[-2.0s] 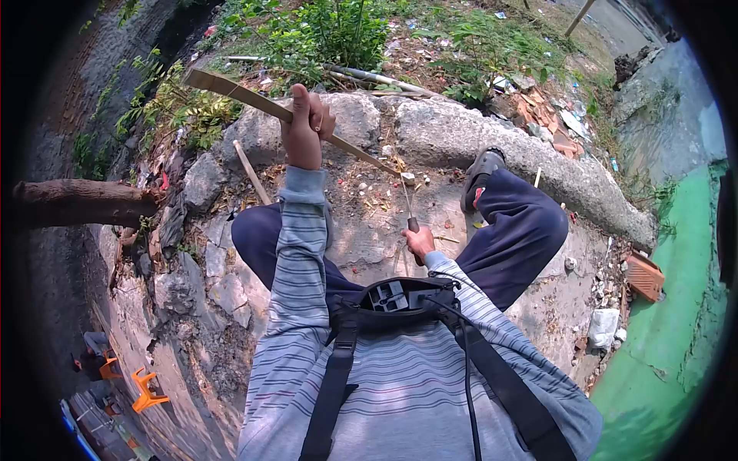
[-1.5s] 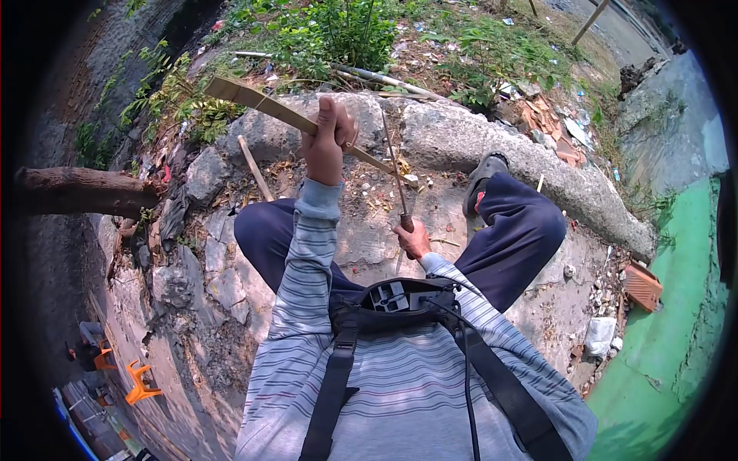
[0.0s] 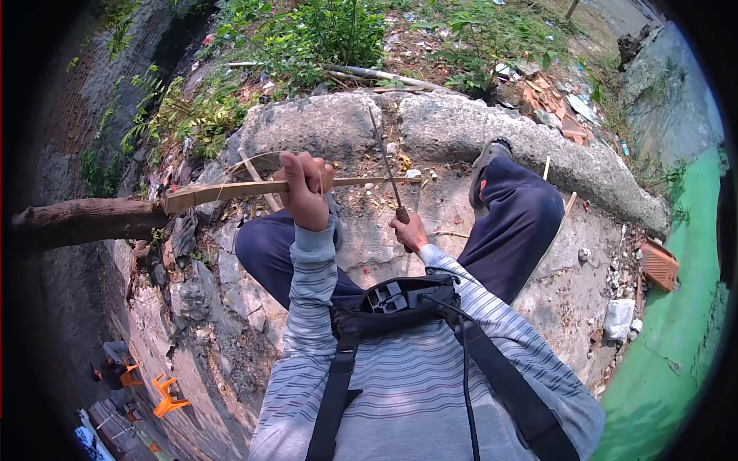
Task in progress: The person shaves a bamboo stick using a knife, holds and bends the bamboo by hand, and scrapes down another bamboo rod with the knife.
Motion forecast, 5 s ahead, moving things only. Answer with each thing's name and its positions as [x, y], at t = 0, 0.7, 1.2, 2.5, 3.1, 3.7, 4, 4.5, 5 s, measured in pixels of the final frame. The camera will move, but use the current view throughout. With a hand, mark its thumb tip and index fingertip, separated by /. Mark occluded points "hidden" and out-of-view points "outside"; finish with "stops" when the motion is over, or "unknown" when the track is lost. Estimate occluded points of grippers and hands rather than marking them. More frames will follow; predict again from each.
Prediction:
long bamboo strip: [288, 186] [297, 196] [299, 198] [292, 158] [295, 117] [275, 109] [273, 115] stops
machete with dark wooden handle: [390, 173] [383, 169] [389, 167] [417, 207] [412, 207] [409, 199] [405, 201] [405, 203] [413, 206]
left hand: [278, 157]/[308, 187] [284, 170]/[311, 198] [296, 170]/[319, 199] [273, 126]/[299, 159] [294, 81]/[311, 120] [274, 78]/[291, 109] [271, 83]/[288, 114] [271, 85]/[289, 117] [267, 86]/[281, 120]
right hand: [389, 222]/[396, 227] [388, 223]/[396, 227] [390, 219]/[397, 225] [406, 229]/[411, 233] [402, 227]/[412, 236] [416, 218]/[412, 239] stops

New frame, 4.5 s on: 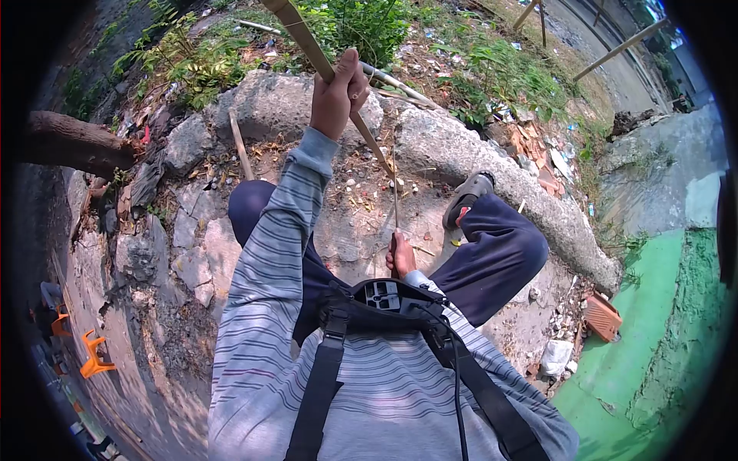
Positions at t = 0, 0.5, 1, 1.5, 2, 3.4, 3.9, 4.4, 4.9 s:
long bamboo strip: [334, 84] [332, 86] [328, 85] [329, 89] [326, 88] [316, 96] [246, 96] [280, 88] [340, 83]
machete with dark wooden handle: [395, 210] [400, 214] [399, 217] [402, 208] [402, 212] [405, 214] [420, 204] [434, 151] [433, 101]
left hand: [351, 51]/[350, 91] [345, 50]/[341, 90] [344, 52]/[339, 89] [345, 55]/[345, 96] [339, 55]/[340, 94] [330, 62]/[332, 102] [237, 53]/[251, 88] [294, 57]/[297, 95] [330, 86]/[359, 85]
right hand: [400, 229]/[392, 249] [399, 231]/[393, 249] [399, 236]/[393, 253] [402, 231]/[395, 250] [396, 232]/[393, 248] [393, 234]/[393, 241] [404, 225]/[402, 232] [423, 196]/[429, 202] [401, 163]/[416, 162]

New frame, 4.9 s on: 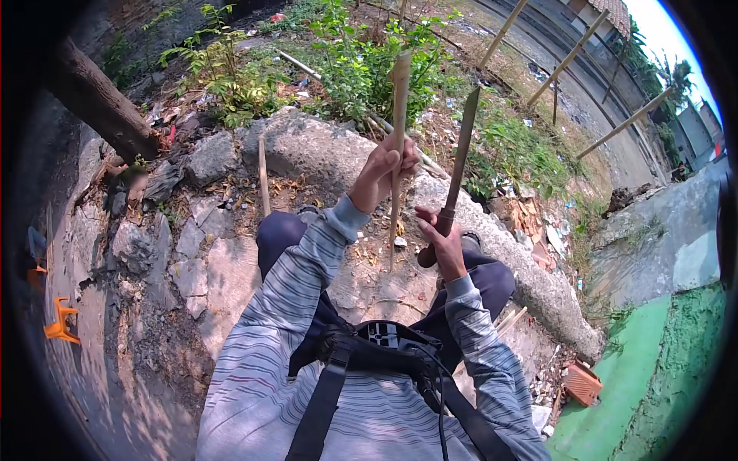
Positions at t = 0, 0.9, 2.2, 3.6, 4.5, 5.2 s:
long bamboo strip: [398, 150] [422, 171] [433, 171] [458, 202] [442, 188] [450, 211]
machete with dark wooden handle: [457, 175] [462, 182] [459, 177] [468, 187] [434, 134] [374, 110]
left hand: [393, 151]/[409, 154] [441, 185]/[438, 197] [447, 190]/[445, 191] [451, 245]/[457, 231] [449, 204]/[455, 184] [412, 154]/[410, 139]
right hand: [422, 224]/[434, 225] [417, 227]/[430, 227] [416, 241]/[430, 233] [415, 252]/[415, 241] [405, 246]/[404, 232] [410, 246]/[403, 243]

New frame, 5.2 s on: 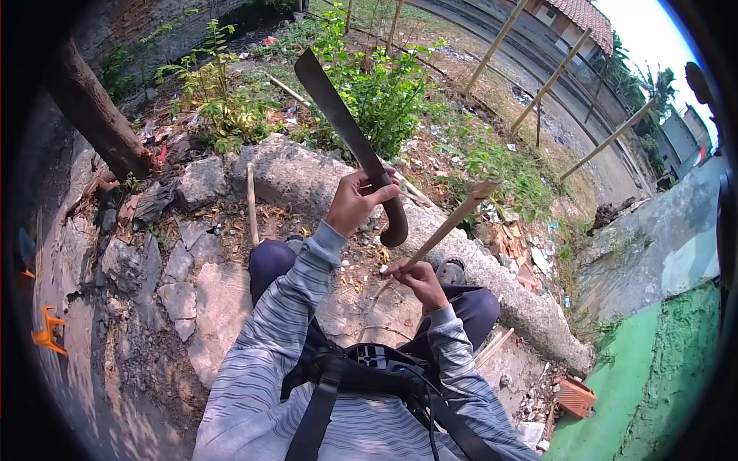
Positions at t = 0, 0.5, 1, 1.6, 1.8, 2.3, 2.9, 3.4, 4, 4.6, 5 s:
long bamboo strip: [432, 241] [475, 244] [479, 246] [479, 245] [477, 245] [480, 245] [478, 239] [480, 238] [477, 238] [487, 244] [492, 245]
machete with dark wooden handle: [360, 146] [386, 189] [344, 258] [356, 283] [363, 277] [366, 248] [362, 247] [358, 248] [362, 241] [358, 238] [372, 237]
left hand: [395, 189]/[394, 174] [397, 240]/[394, 206] [349, 281]/[331, 244] [352, 288]/[354, 278] [363, 286]/[362, 274] [368, 245]/[368, 238] [364, 241]/[363, 232] [358, 240]/[359, 232] [361, 236]/[363, 228] [350, 241]/[344, 232] [315, 263]/[327, 262]
right hand: [395, 275]/[388, 272] [442, 256]/[434, 252] [446, 261]/[437, 258] [447, 261]/[438, 259] [447, 260]/[437, 258] [445, 260]/[437, 257] [440, 258]/[432, 255] [441, 259]/[433, 256] [440, 257]/[432, 254] [450, 255]/[444, 250] [457, 256]/[451, 249]

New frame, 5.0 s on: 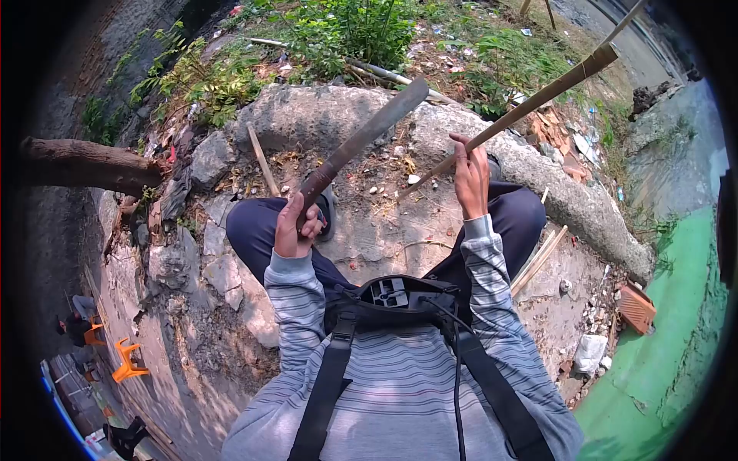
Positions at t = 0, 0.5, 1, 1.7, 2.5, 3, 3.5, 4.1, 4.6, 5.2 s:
long bamboo strip: [503, 123] [488, 141] [469, 210] [439, 211] [434, 217] [439, 214] [447, 212] [441, 210] [441, 212] [455, 224]
machete with dark wooden handle: [352, 148] [368, 168] [371, 179] [371, 184] [379, 182] [409, 189] [427, 200] [416, 190] [401, 198] [435, 209]
left hand: [294, 194]/[312, 190] [345, 222]/[349, 213] [357, 235]/[356, 218] [365, 225]/[357, 224] [373, 231]/[367, 218] [395, 245]/[383, 220] [404, 254]/[391, 230] [400, 235]/[391, 237] [403, 232]/[397, 232] [406, 249]/[398, 239]
right hand: [461, 144]/[455, 138] [456, 154]/[457, 143] [451, 204]/[441, 190] [462, 214]/[445, 210] [437, 224]/[431, 209] [441, 216]/[433, 203] [451, 212]/[442, 206] [446, 215]/[438, 204] [446, 215]/[438, 204] [467, 231]/[455, 225]

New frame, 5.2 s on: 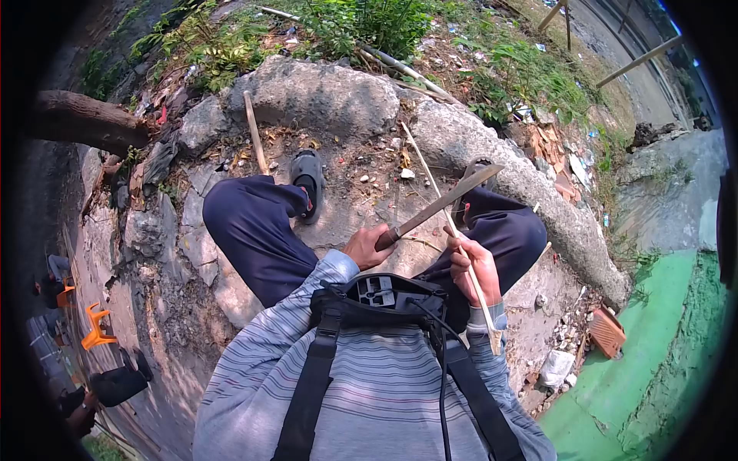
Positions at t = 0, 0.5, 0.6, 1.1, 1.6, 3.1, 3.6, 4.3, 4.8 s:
long bamboo strip: [453, 229] [493, 215] [498, 211] [505, 197] [499, 207] [519, 227] [524, 243] [516, 242] [515, 242]
machete with dark wooden handle: [431, 210] [427, 195] [424, 188] [400, 170] [405, 176] [458, 205] [470, 204] [463, 206] [469, 210]
left hand: [397, 247]/[389, 235] [396, 244]/[386, 236] [395, 241]/[384, 233] [387, 226]/[377, 223] [390, 228]/[379, 223] [416, 253]/[411, 249] [419, 247]/[409, 253] stops
right hand: [465, 239]/[453, 230] [530, 217]/[486, 200] [555, 219]/[492, 191] [538, 209]/[517, 187] [587, 221]/[552, 209] [525, 222]/[515, 246] [523, 234]/[516, 255] [516, 236]/[510, 255] [520, 233]/[516, 254]

